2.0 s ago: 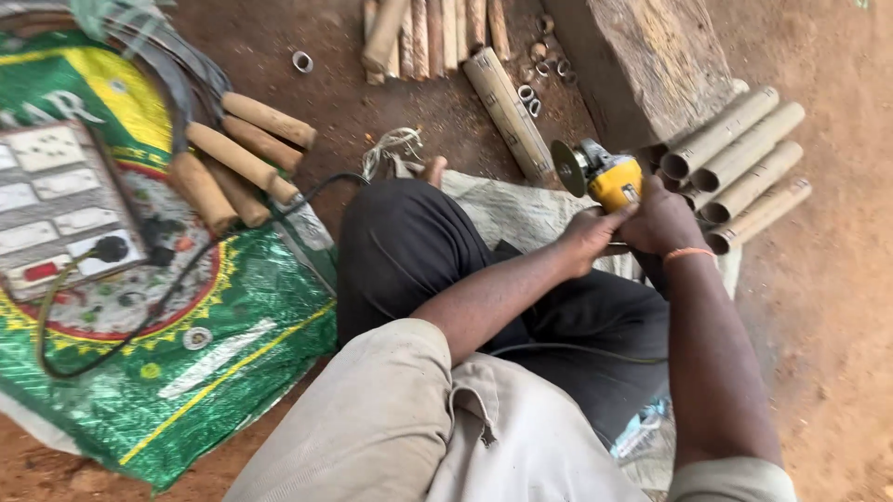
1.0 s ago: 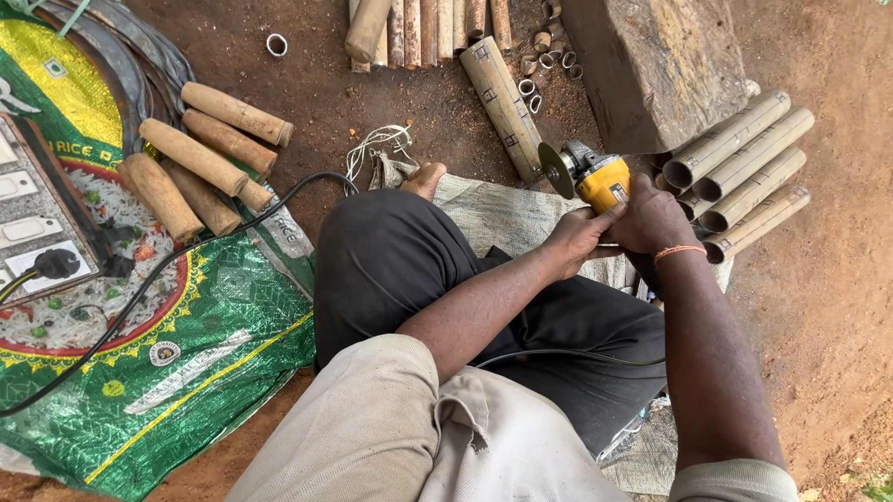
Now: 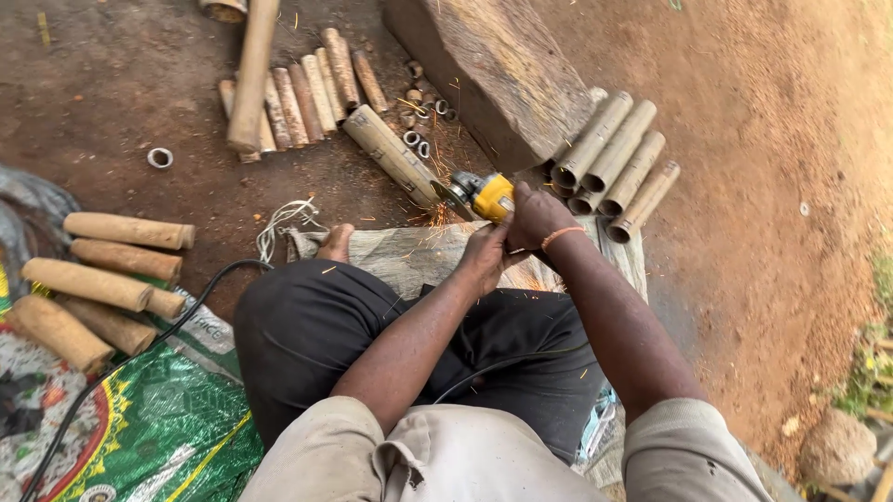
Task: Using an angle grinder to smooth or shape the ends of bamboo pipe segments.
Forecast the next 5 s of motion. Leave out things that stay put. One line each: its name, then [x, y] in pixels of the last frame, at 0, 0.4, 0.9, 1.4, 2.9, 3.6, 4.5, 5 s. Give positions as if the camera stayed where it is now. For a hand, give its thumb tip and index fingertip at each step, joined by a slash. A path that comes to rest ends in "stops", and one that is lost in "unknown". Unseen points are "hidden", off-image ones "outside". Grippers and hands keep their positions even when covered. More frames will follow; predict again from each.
yellow angle grinder: [493, 197] [483, 198] [502, 198] [503, 205] [494, 208] [511, 206] stops
left hand: [508, 213]/[517, 221] [499, 215]/[513, 222] [520, 219]/[525, 225] [520, 221]/[528, 232] [507, 225]/[517, 234] [529, 228]/[533, 237] stops
right hand: [512, 228]/[525, 203] [504, 227]/[514, 200] [517, 232]/[532, 194] [524, 242]/[535, 205] [512, 241]/[523, 216] [523, 247]/[543, 205] stops

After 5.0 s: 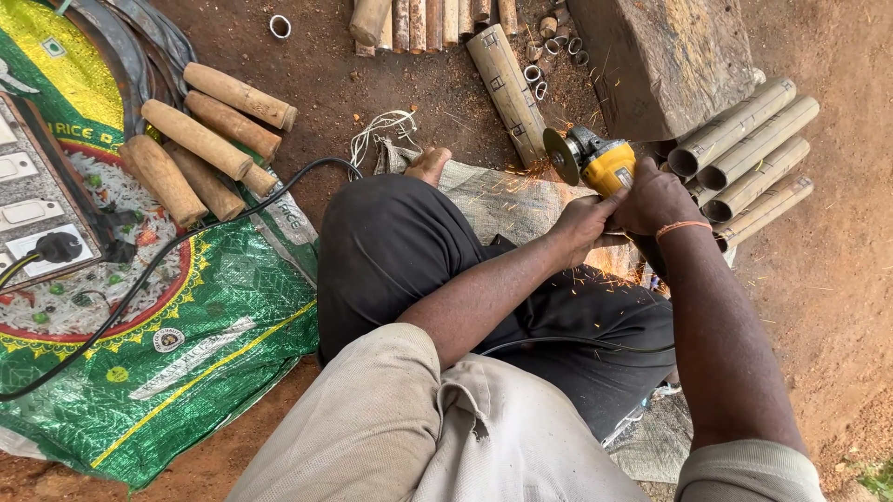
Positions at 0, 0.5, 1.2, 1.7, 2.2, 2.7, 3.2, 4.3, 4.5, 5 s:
yellow angle grinder: [608, 166] [610, 164] [617, 165] [612, 166] [612, 164] [619, 161] [615, 165] [617, 153] [617, 150] [650, 155]
left hand: [623, 192]/[626, 208] [622, 189]/[627, 206] [632, 189]/[632, 206] [626, 190]/[629, 206] [626, 187]/[631, 208] [635, 187]/[635, 202] [629, 187]/[634, 201] [629, 179]/[627, 190] [628, 176]/[624, 190] [619, 186]/[612, 188]
right hand: [618, 214]/[646, 179] [620, 214]/[648, 176] [621, 212]/[653, 173] [621, 215]/[651, 175] [623, 219]/[652, 170] [616, 208]/[654, 171] [621, 216]/[653, 173] [624, 200]/[652, 166] [615, 201]/[651, 163] [623, 196]/[659, 165]

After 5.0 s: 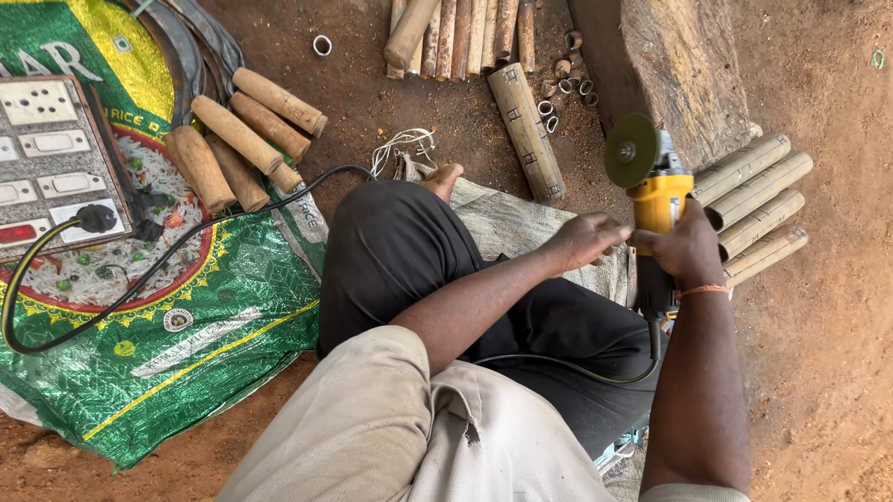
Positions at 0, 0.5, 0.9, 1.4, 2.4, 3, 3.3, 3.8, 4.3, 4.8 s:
yellow angle grinder: [660, 205] [679, 208] [684, 215] [663, 190] [607, 168] [606, 165] [606, 170] [613, 161] stops
left hand: [629, 231]/[621, 233] [540, 172]/[549, 149] [517, 175]/[529, 162] [573, 258]/[567, 237] [611, 192]/[616, 207] [611, 191]/[616, 205] [612, 195]/[617, 208] [622, 183]/[626, 195] stops
right hand: [633, 240]/[668, 216] [644, 242]/[685, 218] [649, 245]/[690, 219] [638, 230]/[675, 204] [607, 216]/[637, 181] [603, 223]/[639, 178] [607, 220]/[641, 183] [616, 208]/[648, 175] stops

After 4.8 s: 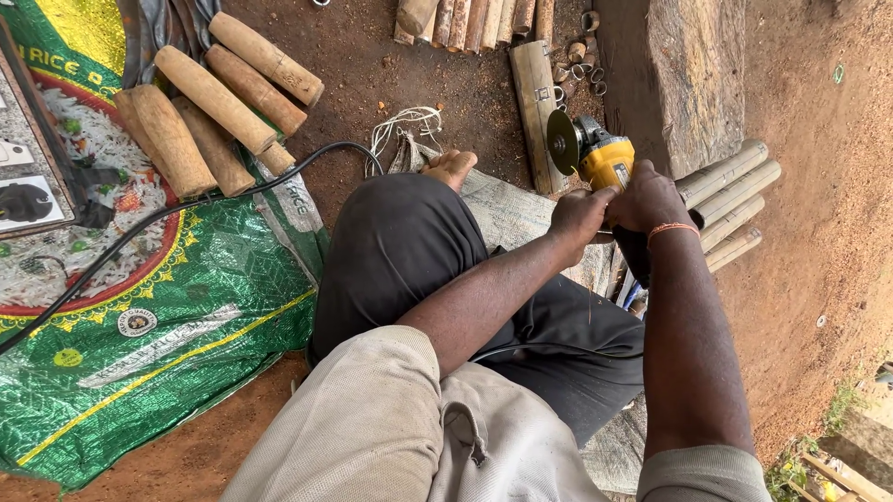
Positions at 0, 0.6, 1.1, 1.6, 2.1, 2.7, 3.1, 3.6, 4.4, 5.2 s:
yellow angle grinder: [607, 162] [609, 164] [653, 149] [606, 126] [600, 123] [601, 122] [599, 119] [599, 120] [609, 125] [605, 124]
left hand: [614, 191]/[609, 205] [614, 192]/[611, 202] [649, 184]/[637, 188] [611, 158]/[607, 170] [606, 151]/[605, 166] [605, 151]/[605, 165] [601, 145]/[603, 163] [603, 147]/[601, 163] [613, 152]/[611, 162] [610, 154]/[606, 167]
right hand: [608, 212]/[640, 181] [610, 203]/[640, 180] [638, 201]/[674, 172] [609, 176]/[640, 148] [605, 171]/[635, 143] [604, 170]/[636, 141] [607, 164]/[634, 139] [603, 165]/[633, 138] [608, 177]/[636, 144] [600, 182]/[636, 146]

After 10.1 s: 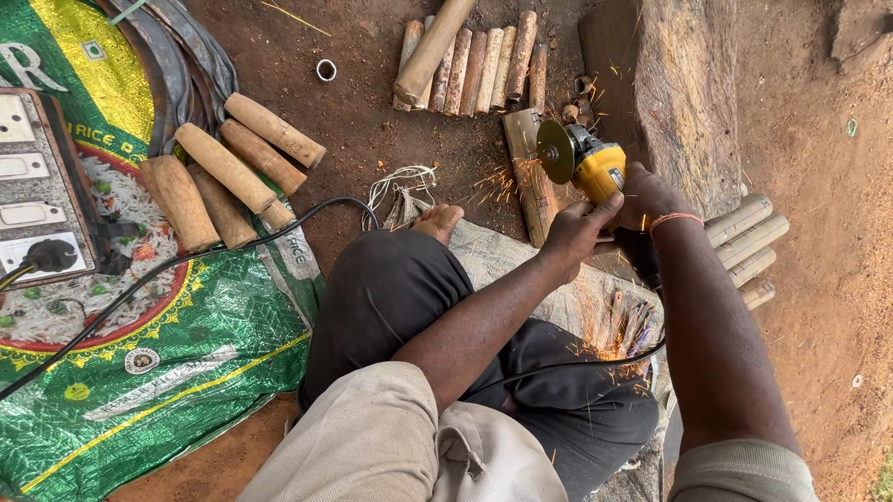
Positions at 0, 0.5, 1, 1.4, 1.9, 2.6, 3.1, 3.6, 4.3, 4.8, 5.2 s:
yellow angle grinder: [600, 172] [600, 172] [602, 173] [601, 176] [607, 175] [606, 181] [635, 195] [620, 213] [621, 211] [620, 216] [627, 216]
left hand: [614, 197]/[613, 212] [615, 198]/[613, 211] [614, 198]/[614, 213] [614, 202]/[610, 211] [613, 197]/[609, 210] [609, 203]/[603, 217] [645, 219]/[635, 233] [633, 235]/[624, 248] [633, 232]/[629, 249] [632, 236]/[625, 252] [645, 238]/[632, 247]
right hand: [613, 224]/[631, 184] [609, 226]/[632, 183] [611, 226]/[634, 184] [604, 220]/[629, 191] [611, 220]/[641, 189] [610, 228]/[640, 195] [627, 240]/[666, 208] [624, 255]/[651, 232] [630, 256]/[659, 224] [623, 251]/[651, 231] [628, 265]/[657, 232]

